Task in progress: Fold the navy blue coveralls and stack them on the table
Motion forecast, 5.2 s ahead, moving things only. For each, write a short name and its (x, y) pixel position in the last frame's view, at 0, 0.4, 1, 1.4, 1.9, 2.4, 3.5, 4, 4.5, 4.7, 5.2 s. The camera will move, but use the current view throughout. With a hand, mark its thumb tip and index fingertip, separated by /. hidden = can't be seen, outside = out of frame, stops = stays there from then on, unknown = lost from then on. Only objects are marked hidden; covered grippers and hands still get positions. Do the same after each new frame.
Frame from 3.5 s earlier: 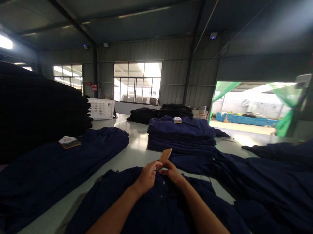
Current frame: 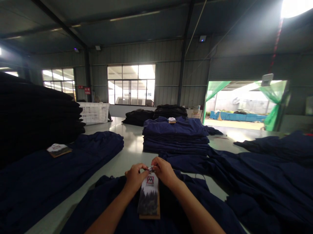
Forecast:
navy coveralls with hang tags: (152, 208) (152, 208) (152, 208) (152, 208) (152, 208) (152, 208) (152, 208) (152, 208) (165, 228) (172, 225) (178, 219)
white and brown hang tags: (150, 196) (154, 194) (153, 197) (147, 190) (159, 189) (158, 183) (157, 191) (160, 192) (164, 196) (161, 187) (161, 187)
left hand: (148, 169)/(148, 171) (147, 169)/(149, 162) (149, 172)/(150, 167) (148, 167)/(147, 164) (152, 172)/(148, 165) (152, 172)/(151, 163) (144, 166)/(145, 164) (157, 185)/(160, 183) (164, 184)/(170, 181) (188, 181)/(199, 183) (195, 171)/(197, 176)
right hand: (155, 168)/(152, 167) (156, 161)/(156, 157) (155, 170)/(154, 165) (153, 174)/(153, 171) (157, 173)/(153, 170) (156, 171)/(154, 168) (157, 173)/(153, 169) (164, 176)/(161, 175) (213, 196)/(217, 201) (219, 203)/(220, 207) (221, 200)/(216, 196)

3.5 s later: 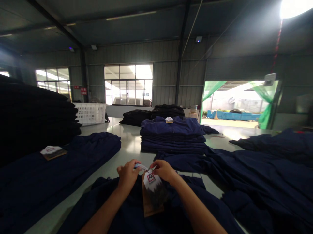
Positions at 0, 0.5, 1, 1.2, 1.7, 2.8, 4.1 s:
navy coveralls with hang tags: (149, 208) (149, 208) (163, 229) (170, 225) (176, 219) (178, 221) (154, 229)
white and brown hang tags: (154, 191) (157, 192) (161, 196) (158, 187) stops
left hand: (141, 167)/(142, 165) (154, 185)/(157, 183) (162, 184)/(168, 181) (185, 180)/(196, 181) (191, 170)/(194, 174) (191, 171)/(194, 171) (174, 181)/(180, 177)
right hand: (154, 173)/(151, 169) (161, 176)/(159, 175) (210, 194)/(213, 198) (215, 201)/(216, 205) (217, 197)/(212, 194) unknown

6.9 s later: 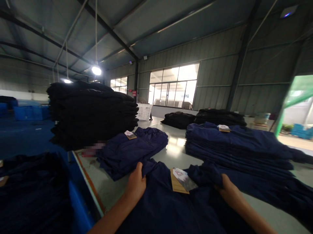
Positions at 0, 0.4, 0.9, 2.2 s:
navy coveralls with hang tags: (176, 203) (153, 166) (133, 144) (133, 147)
white and brown hang tags: (182, 181) (161, 144) (140, 125) (138, 132)
left hand: (142, 175)/(145, 168) (129, 147)/(126, 143) (113, 131)/(111, 130) (137, 146)/(130, 140)

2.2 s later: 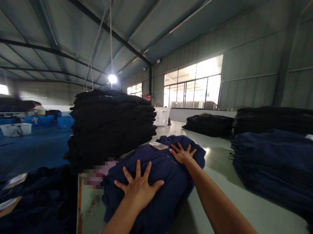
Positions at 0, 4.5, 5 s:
navy coveralls with hang tags: (154, 172) (169, 197) (169, 197)
right hand: (169, 148)/(172, 145) outside outside

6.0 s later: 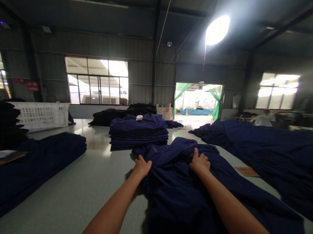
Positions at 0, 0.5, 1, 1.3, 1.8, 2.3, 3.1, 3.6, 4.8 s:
navy coveralls without tags: (191, 185) (181, 188) (122, 197) (122, 192) (156, 181) (140, 179) (134, 179) (133, 182) (126, 186)
left hand: (149, 163)/(143, 159) (133, 159)/(131, 157) unknown
right hand: (191, 162)/(195, 152) (180, 148)/(176, 149) (117, 174)/(113, 167) (118, 184)/(117, 173) (173, 169)/(172, 163) (150, 158)/(150, 154) (141, 158)/(144, 153) (139, 167)/(140, 158) (135, 170)/(140, 162)

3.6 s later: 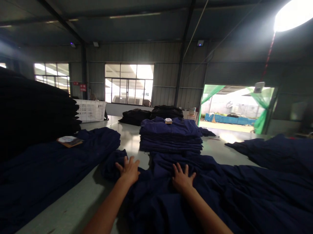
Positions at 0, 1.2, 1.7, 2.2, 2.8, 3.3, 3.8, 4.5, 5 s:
navy coveralls without tags: (166, 192) (159, 193) (161, 195) (166, 195) (164, 191) (165, 202) (168, 190) (167, 186) (166, 190)
left hand: (137, 174)/(139, 165) (139, 178)/(137, 169) (132, 174)/(137, 169) (128, 172)/(131, 171) (151, 179)/(149, 168) (147, 185)/(145, 179) (147, 172)/(147, 162) (159, 180)/(155, 167) (154, 174)/(155, 171)
right hand: (172, 176)/(172, 165) (169, 178)/(172, 170) (190, 169)/(186, 163) (195, 170)/(197, 170) (180, 171)/(179, 164) (181, 170)/(183, 167) (199, 161)/(196, 156) (178, 169)/(181, 162) (183, 165)/(181, 161)

